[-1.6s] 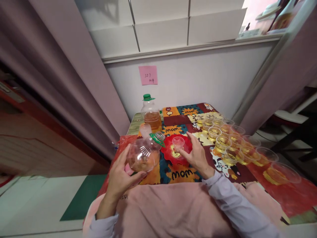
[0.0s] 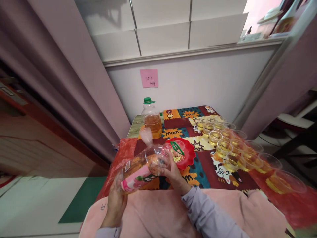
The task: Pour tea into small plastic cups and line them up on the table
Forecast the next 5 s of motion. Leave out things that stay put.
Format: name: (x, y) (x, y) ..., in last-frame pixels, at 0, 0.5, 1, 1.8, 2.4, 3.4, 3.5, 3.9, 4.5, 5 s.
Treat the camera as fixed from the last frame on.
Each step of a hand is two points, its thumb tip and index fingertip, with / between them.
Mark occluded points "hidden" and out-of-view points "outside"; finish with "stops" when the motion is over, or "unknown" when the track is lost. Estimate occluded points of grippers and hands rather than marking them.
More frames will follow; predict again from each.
left hand: (126, 173)/(126, 166) (127, 169)/(128, 160) (125, 172)/(125, 168) (123, 174)/(122, 167) (118, 174)/(122, 169) (119, 176)/(118, 168) stops
right hand: (160, 170)/(163, 148) (161, 163)/(164, 146) (161, 161)/(163, 148) (162, 159)/(161, 149) (165, 157)/(160, 149) (167, 155)/(159, 149) stops

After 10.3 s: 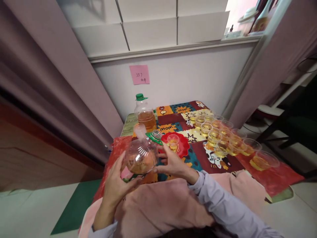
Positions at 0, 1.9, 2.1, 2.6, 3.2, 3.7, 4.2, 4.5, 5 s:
small clear plastic cup: (173, 143) (245, 155) (244, 156) (243, 156) (239, 162) stops
small clear plastic cup: hidden hidden hidden hidden hidden (141, 131) (140, 124) (166, 136) (171, 145)
left hand: (141, 173)/(124, 152) (138, 172)/(121, 153) (138, 172)/(121, 154) (140, 176)/(122, 155) (140, 179)/(121, 157) (143, 181)/(123, 158) (143, 181)/(124, 158) (140, 178)/(121, 157) (140, 175)/(122, 156)
right hand: (150, 172)/(154, 142) (236, 154)/(251, 146) (235, 156)/(248, 147) (236, 151)/(242, 141) (149, 136)/(145, 134) (141, 133)/(142, 134) (140, 125)/(140, 127) (167, 136)/(166, 138) (173, 146)/(172, 147)

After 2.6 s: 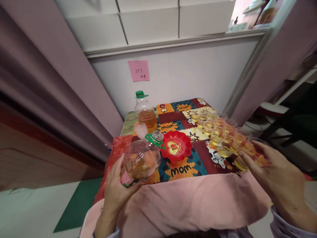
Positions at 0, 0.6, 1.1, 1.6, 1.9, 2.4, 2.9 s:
small clear plastic cup: (249, 156) (245, 162) stops
small clear plastic cup: hidden hidden (142, 130) (141, 123) (168, 135) (173, 144) (173, 143)
left hand: (141, 178)/(122, 156) (142, 181)/(122, 158) (144, 183)/(124, 159) (145, 182)/(124, 159) (141, 180)/(122, 157) (142, 177)/(122, 156) (147, 175)/(128, 154)
right hand: (242, 151)/(248, 141) (150, 135)/(146, 134) (142, 133)/(142, 133) (140, 124)/(140, 126) (169, 135)/(167, 137) (175, 145)/(173, 146) (162, 154)/(162, 138)

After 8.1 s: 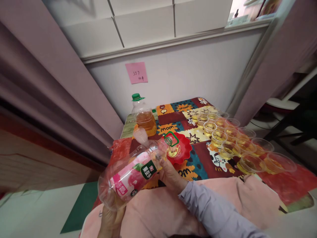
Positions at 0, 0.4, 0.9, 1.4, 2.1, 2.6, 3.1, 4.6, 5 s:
large clear bottle with pink label and green handle: (135, 173) (134, 173) (135, 173) (135, 172) (135, 173) (135, 173) (135, 173) (128, 170) (131, 173)
left hand: (112, 184)/(116, 174) (113, 182)/(116, 175) (113, 182)/(113, 175) (113, 184)/(114, 177) (115, 184)/(112, 177) (115, 184)/(112, 177) (113, 184)/(113, 173) (130, 192)/(111, 168) (132, 191)/(112, 166)
right hand: (160, 157)/(151, 151) (160, 157)/(151, 151) (160, 157)/(151, 151) (160, 157)/(151, 151) (160, 157)/(152, 152) (160, 158)/(151, 152) (160, 157)/(152, 151) (172, 146)/(172, 133) (170, 147)/(168, 137)

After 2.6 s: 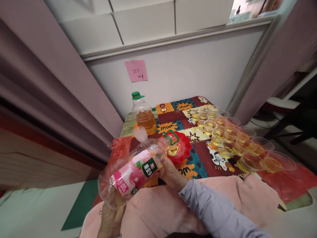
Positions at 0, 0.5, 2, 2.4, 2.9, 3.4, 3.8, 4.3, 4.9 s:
large clear bottle with pink label and green handle: (135, 171) (135, 171) (128, 168) (131, 172) (134, 172) (135, 172) (134, 172) (135, 174) (134, 175)
small clear plastic cup: (173, 145) (173, 145) (171, 144) (170, 144) (177, 118) (188, 116) (189, 117) stops
left hand: (115, 183)/(112, 175) (113, 182)/(113, 172) (130, 190)/(111, 167) (132, 190)/(112, 165) (134, 188)/(113, 165) (133, 190)/(113, 166) (133, 190)/(111, 166) (138, 195)/(112, 168) (135, 194)/(112, 168)
right hand: (160, 156)/(151, 151) (160, 156)/(152, 150) (172, 145)/(172, 132) (170, 146)/(168, 136) (177, 120)/(176, 109) (187, 120)/(186, 110) (188, 121)/(187, 115) (151, 126)/(150, 123) (139, 138)/(140, 137)

